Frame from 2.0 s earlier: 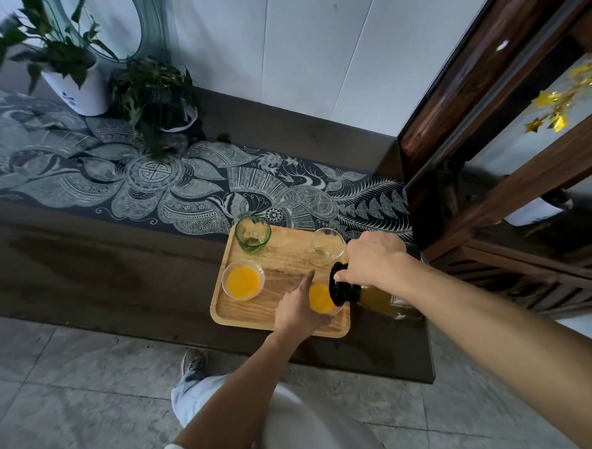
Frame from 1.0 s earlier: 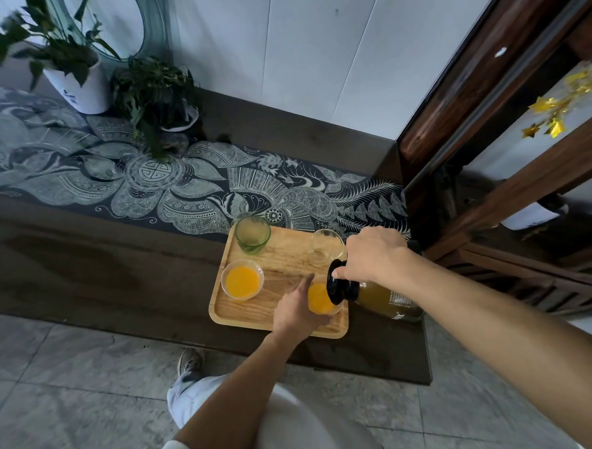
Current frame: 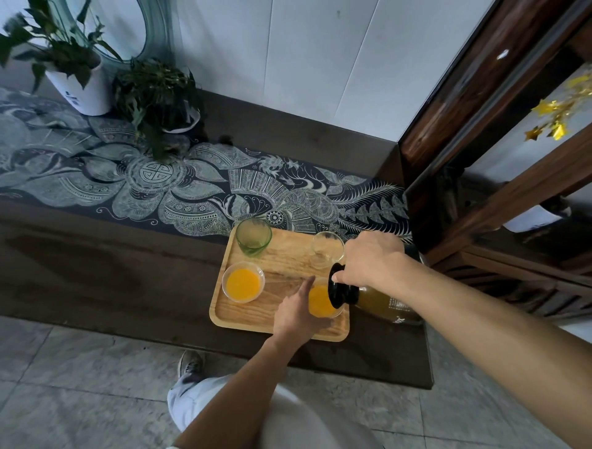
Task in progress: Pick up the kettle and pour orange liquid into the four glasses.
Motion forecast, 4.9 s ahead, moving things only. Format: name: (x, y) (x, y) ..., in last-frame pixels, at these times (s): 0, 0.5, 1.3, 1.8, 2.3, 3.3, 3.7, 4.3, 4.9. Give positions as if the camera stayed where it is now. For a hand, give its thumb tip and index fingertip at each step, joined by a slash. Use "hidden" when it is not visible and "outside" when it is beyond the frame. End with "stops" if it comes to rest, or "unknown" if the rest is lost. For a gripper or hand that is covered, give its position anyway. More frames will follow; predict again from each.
glass kettle with black lid and handle: (376, 297) (373, 294) (396, 280) (380, 248) (376, 240) (370, 236) stops
left hand: (333, 321)/(311, 273) (333, 322)/(310, 273) (327, 266)/(307, 233) (334, 265)/(320, 223) stops
right hand: (330, 271)/(351, 252) (331, 268)/(362, 257) (387, 252)/(434, 271) (355, 228)/(388, 236) (346, 226)/(374, 222) (334, 221)/(349, 212) stops

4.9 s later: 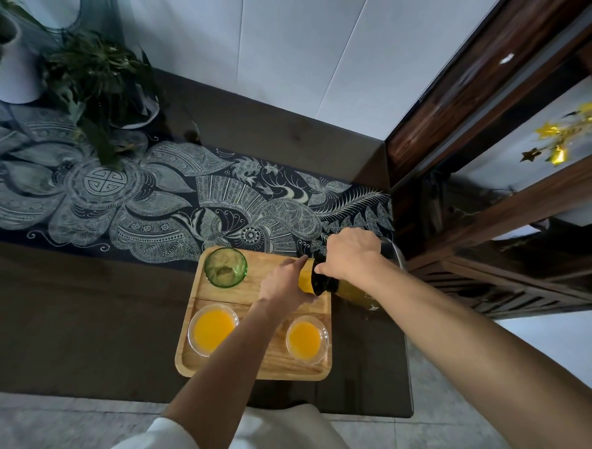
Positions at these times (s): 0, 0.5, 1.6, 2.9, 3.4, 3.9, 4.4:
glass kettle with black lid and handle: (358, 280) (357, 281) (361, 279) (362, 274) (363, 273) (364, 285) (392, 281)
left hand: (315, 300)/(306, 252) (314, 301)/(306, 253) (315, 301)/(303, 253) (313, 299)/(300, 252) (314, 299)/(301, 252) (313, 299)/(300, 250) (328, 296)/(300, 244)
right hand: (313, 262)/(334, 247) (314, 261)/(337, 244) (314, 260)/(339, 239) (314, 254)/(342, 232) (314, 252)/(342, 228) (326, 265)/(360, 250) (377, 253)/(422, 263)

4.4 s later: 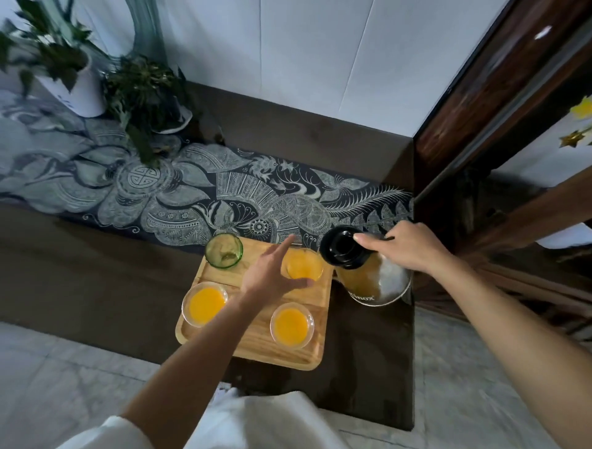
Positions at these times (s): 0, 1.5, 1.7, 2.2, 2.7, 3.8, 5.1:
glass kettle with black lid and handle: (368, 268) (265, 224) (265, 217) (261, 217) (261, 219) (258, 215) (253, 211)
left hand: (312, 282)/(291, 231) (222, 267)/(215, 224) (222, 267)/(215, 225) (220, 268)/(215, 231) (219, 269)/(215, 227) stops
right hand: (351, 238)/(403, 251) (216, 224)/(241, 204) (212, 224)/(232, 205) (205, 223)/(212, 213) (200, 229)/(216, 212) (194, 218)/(207, 203) (188, 215)/(201, 200)

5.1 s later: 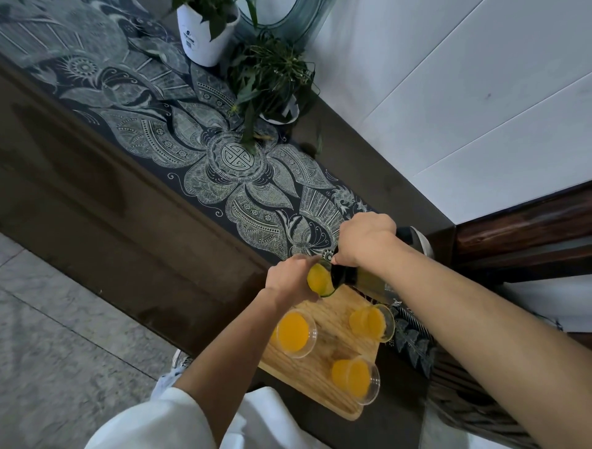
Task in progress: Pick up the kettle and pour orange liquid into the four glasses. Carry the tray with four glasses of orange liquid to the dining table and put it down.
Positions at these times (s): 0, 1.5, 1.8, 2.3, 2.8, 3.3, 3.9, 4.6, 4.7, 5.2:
glass kettle with black lid and handle: (381, 266) (398, 244) (336, 207) (246, 245) (239, 241) stops
wooden tray with four glasses: (322, 342) (322, 342) (322, 342) (322, 342) (322, 342) (322, 342) (320, 336) (326, 334) (330, 336) (382, 364)
left hand: (320, 302)/(321, 254) (344, 220)/(346, 217) (327, 209)/(326, 194) (235, 221)/(239, 227) (226, 217)/(224, 214) (285, 275)/(289, 265) (281, 300)/(280, 295) (288, 293)/(292, 290) (295, 290)/(297, 286) (353, 310)/(359, 298)
right hand: (337, 251)/(350, 240) (444, 228)/(442, 274) (355, 228)/(336, 238) (220, 259)/(212, 248) (214, 245)/(200, 242) (475, 356)/(465, 347) (373, 354)/(374, 355) (379, 356)/(381, 355) (383, 359)/(384, 359) (443, 413)/(440, 412)

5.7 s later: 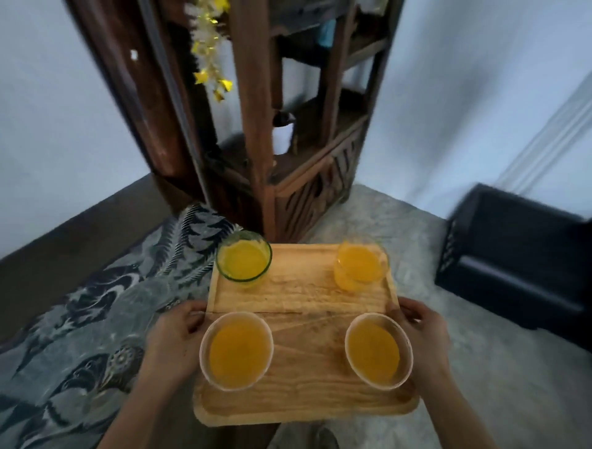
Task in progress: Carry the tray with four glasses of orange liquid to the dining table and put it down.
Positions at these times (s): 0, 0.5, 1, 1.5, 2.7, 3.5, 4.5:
wooden tray with four glasses: (304, 327) (550, 447) outside hidden hidden outside outside
left hand: (225, 324)/(220, 313) (455, 366)/(447, 344) outside outside unknown
right hand: (392, 302)/(392, 299) outside unknown

